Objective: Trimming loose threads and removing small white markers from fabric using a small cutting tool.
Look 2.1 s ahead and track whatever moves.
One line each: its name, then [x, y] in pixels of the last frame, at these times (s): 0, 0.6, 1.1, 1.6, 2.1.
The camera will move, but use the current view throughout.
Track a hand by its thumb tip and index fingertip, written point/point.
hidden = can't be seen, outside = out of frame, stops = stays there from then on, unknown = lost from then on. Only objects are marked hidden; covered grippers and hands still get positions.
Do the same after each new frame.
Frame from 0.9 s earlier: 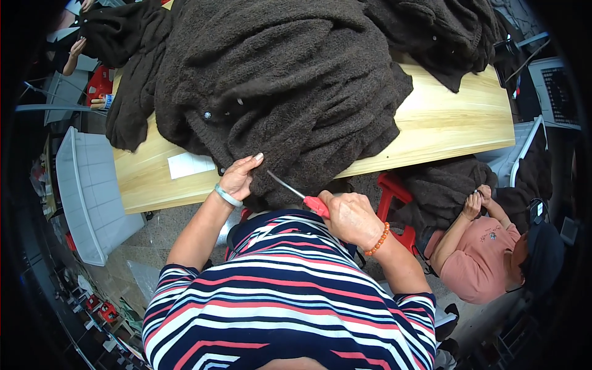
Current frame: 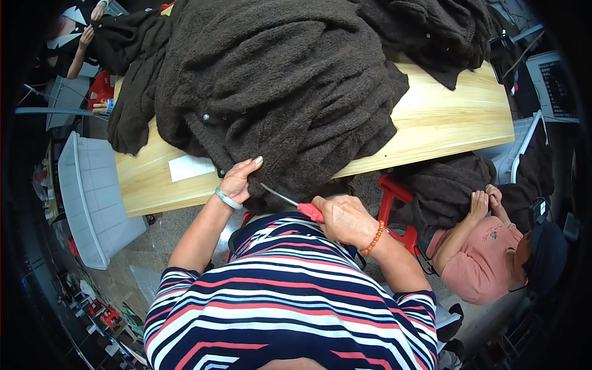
red-handled scissors: [298, 205] [361, 168] [344, 167] [336, 161] [335, 160]
left hand: [258, 160]/[265, 158] [309, 111]/[308, 110] [296, 111]/[295, 108] [287, 110]/[290, 106] [290, 111]/[292, 108]
right hand: [324, 215]/[323, 207] [367, 190]/[371, 180] [358, 187]/[363, 182] [353, 182]/[358, 177] [348, 179]/[352, 174]

